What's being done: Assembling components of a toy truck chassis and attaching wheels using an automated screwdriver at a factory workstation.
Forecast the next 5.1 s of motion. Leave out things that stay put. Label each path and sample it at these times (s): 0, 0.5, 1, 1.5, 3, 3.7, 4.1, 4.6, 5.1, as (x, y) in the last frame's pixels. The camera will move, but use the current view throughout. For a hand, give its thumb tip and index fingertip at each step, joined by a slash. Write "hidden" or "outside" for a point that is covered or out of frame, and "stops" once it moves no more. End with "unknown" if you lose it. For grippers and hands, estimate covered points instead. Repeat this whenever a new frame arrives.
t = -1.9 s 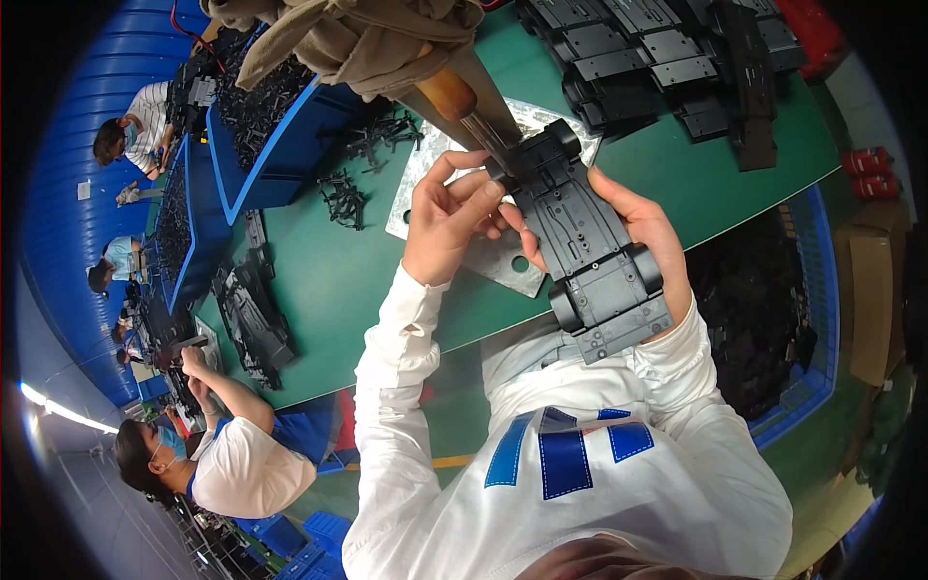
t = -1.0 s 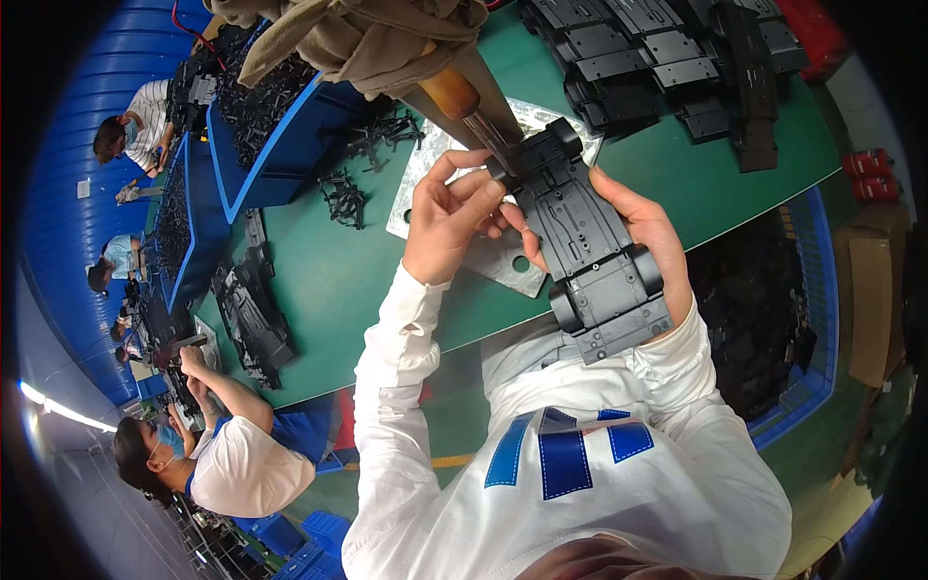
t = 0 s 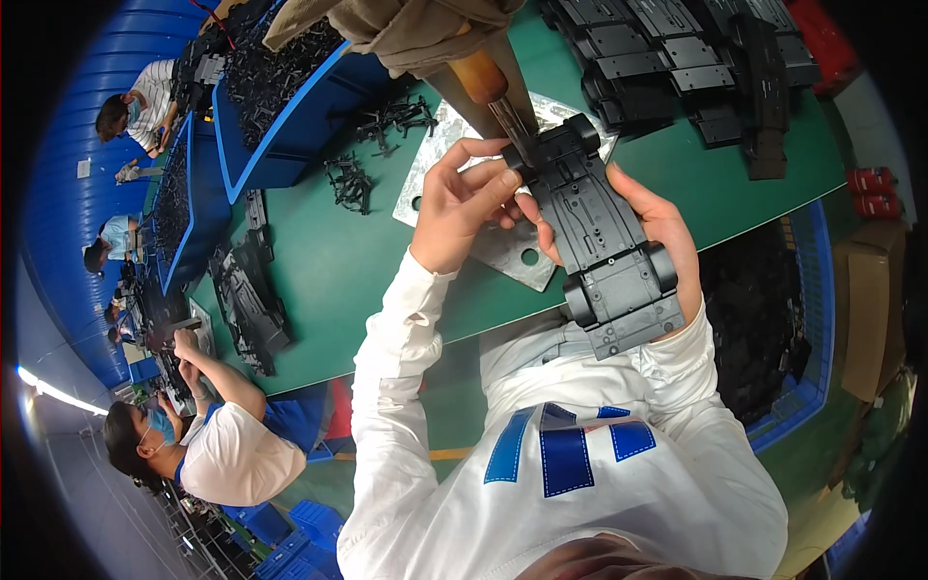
black toy truck chassis: (596, 235) (596, 235) (595, 234) (598, 252) (610, 514) (607, 450) (578, 364) (541, 350) (487, 327)
left hand: (513, 177)/(510, 151) (518, 177)/(512, 152) (516, 176)/(509, 150) (521, 195)/(514, 170) (515, 532)/(497, 542) (524, 481)/(499, 439) (509, 352)/(475, 296) (486, 338)/(453, 284) (504, 341)/(463, 270)
right hand: (619, 170)/(554, 178) (618, 175)/(553, 183) (616, 171)/(549, 179) (622, 192)/(559, 196) (685, 503)/(657, 439) (680, 426)/(600, 346) (638, 302)/(565, 279) (581, 338)/(547, 271) (495, 363)/(479, 283)

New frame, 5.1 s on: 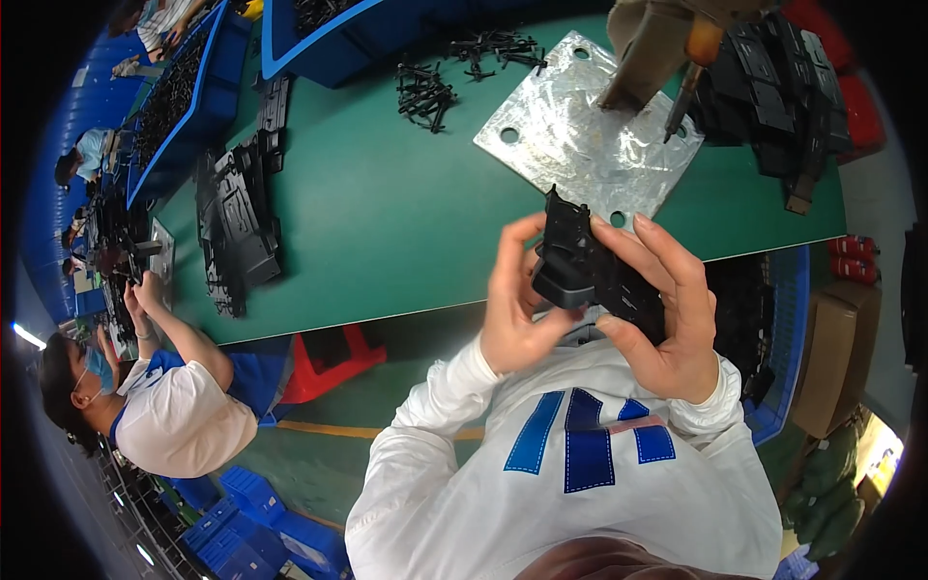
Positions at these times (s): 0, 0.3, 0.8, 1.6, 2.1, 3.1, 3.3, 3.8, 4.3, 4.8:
black toy truck chassis: (597, 275) (578, 266) (577, 252) (360, 159) (280, 190) (292, 188) stops
black toy truck chassis: (809, 145) (809, 145) (809, 145) (809, 145) (812, 132) (778, 258) (704, 275) (674, 304) (658, 303) (634, 306)
small black plastic axle piece: hidden hidden hidden hidden hidden hidden (498, 125) (507, 154) (536, 203) (585, 255)
small black plastic axle piece: hidden hidden hidden hidden hidden hidden (512, 134) (535, 143) (538, 126) (538, 126)
left hand: (582, 301)/(553, 216) (593, 345)/(574, 263) (595, 323)/(578, 254) (357, 180)/(331, 171) (288, 182)/(246, 167) (485, 82)/(480, 75) (474, 113)/(481, 114) (479, 157)/(492, 133) (532, 211)/(535, 186) (571, 263)/(583, 241)
right hand: (602, 317)/(637, 219) (579, 306)/(626, 194) (577, 303)/(616, 180) (666, 273)/(682, 220) (786, 150)/(831, 145) (797, 251)/(762, 225) (726, 242)/(706, 244) (692, 285)/(670, 233) (685, 267)/(663, 219) (641, 287)/(645, 213)

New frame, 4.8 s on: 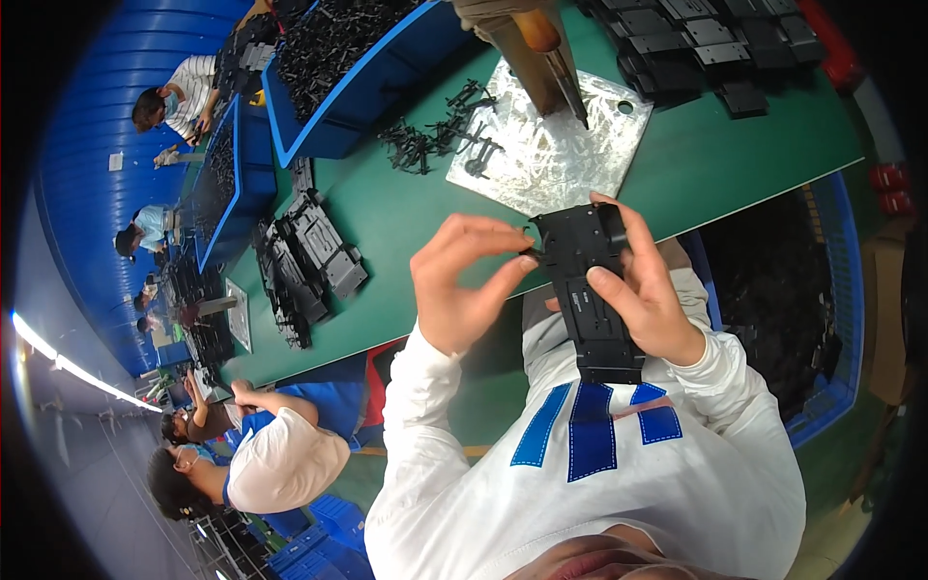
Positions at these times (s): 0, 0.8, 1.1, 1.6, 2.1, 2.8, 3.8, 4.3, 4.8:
small black plastic axle piece: (531, 254) (557, 263) (559, 262) (573, 265) (580, 269) (584, 268) (579, 269) (577, 271) (584, 279)
left hand: (524, 263)/(521, 243) (535, 272)/(544, 261) (534, 271)/(544, 259) (553, 275)/(562, 260) (539, 286)/(579, 256) (555, 285)/(579, 259) (560, 282)/(571, 262) (555, 284)/(559, 269) (572, 287)/(538, 249)
right hand: (593, 272)/(590, 200) (583, 292)/(579, 216) (579, 290)/(578, 222) (587, 276)/(593, 232) (586, 284)/(593, 238) (591, 290)/(602, 236) (586, 292)/(594, 230) (589, 293)/(594, 234) (613, 286)/(616, 230)

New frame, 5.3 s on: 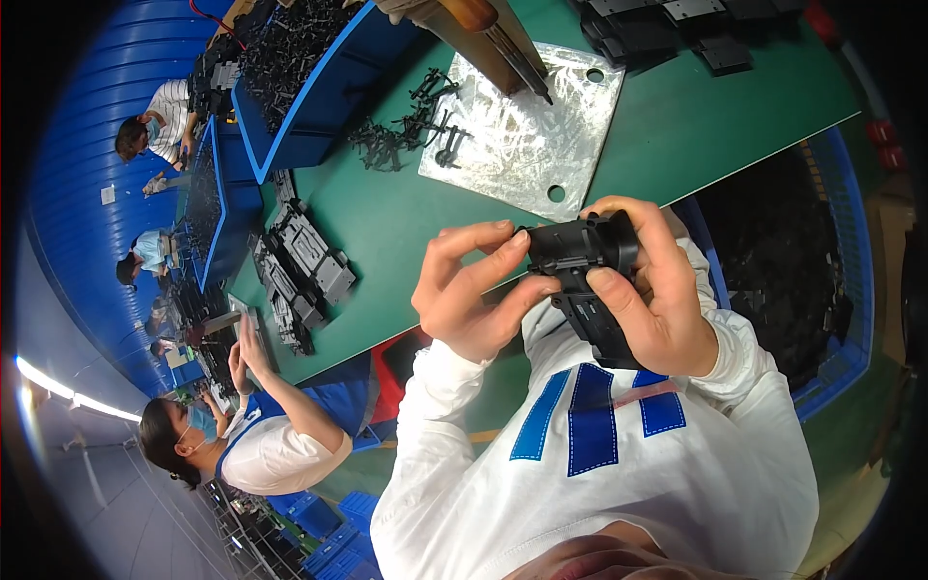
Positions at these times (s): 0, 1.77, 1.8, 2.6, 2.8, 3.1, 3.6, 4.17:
black toy truck chassis: (592, 283) (601, 265) (601, 265) (594, 257) (604, 256) (646, 232) (630, 198) (620, 199)
left hand: (557, 280)/(521, 239) (556, 271)/(541, 231) (555, 267)/(540, 229) (563, 252)/(543, 209) (569, 246)/(555, 189) (571, 191)/(554, 160) (529, 143)/(536, 165) (516, 140)/(518, 164)
right hand: (592, 272)/(593, 211) (598, 247)/(587, 179) (598, 245)/(589, 178) (590, 274)/(559, 230) (600, 259)/(575, 194) (640, 163)/(591, 151) (620, 125)/(564, 141) unknown

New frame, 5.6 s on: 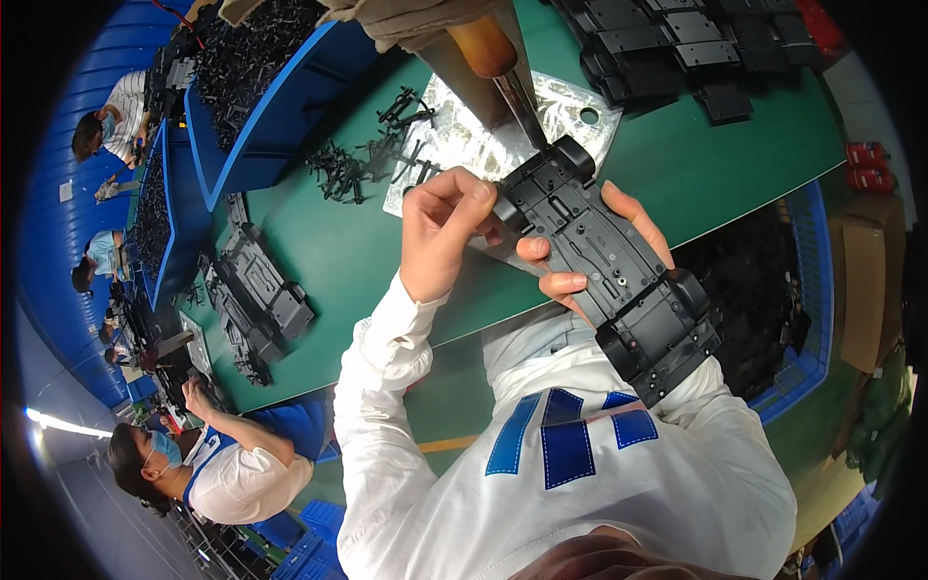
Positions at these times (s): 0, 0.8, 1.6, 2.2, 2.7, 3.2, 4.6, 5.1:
black toy truck chassis: (602, 264) (602, 262) (602, 261) (602, 262) (602, 261) (605, 263) (607, 254) (616, 245)

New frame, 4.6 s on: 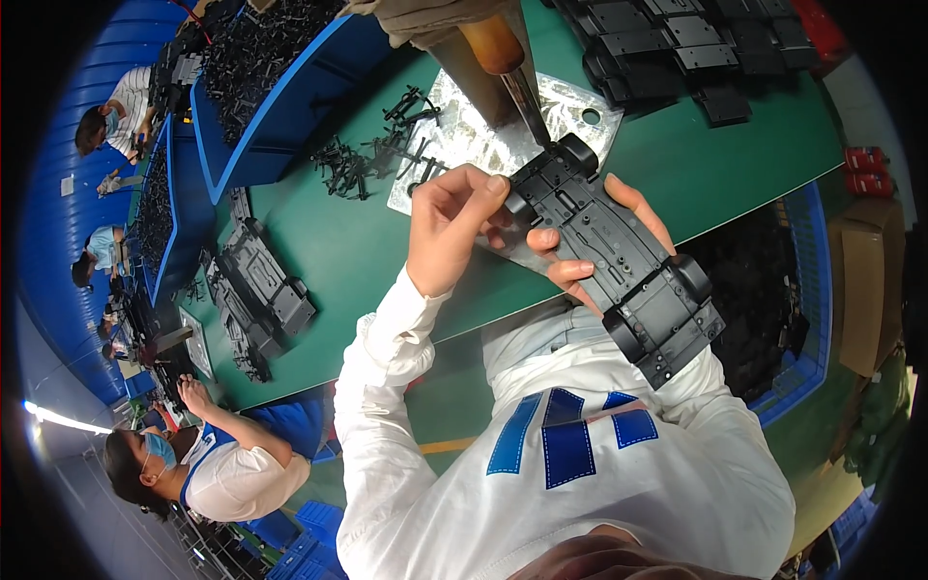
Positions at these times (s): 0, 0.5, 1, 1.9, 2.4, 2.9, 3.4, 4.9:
black toy truck chassis: (609, 251) (617, 243) (621, 240) stops
left hand: (498, 181)/(499, 206) (534, 193)/(515, 176) (533, 194)/(522, 163) stops
right hand: (604, 174)/(543, 182) (619, 167)/(552, 173) (632, 161)/(563, 162) (635, 159)/(563, 162) stops

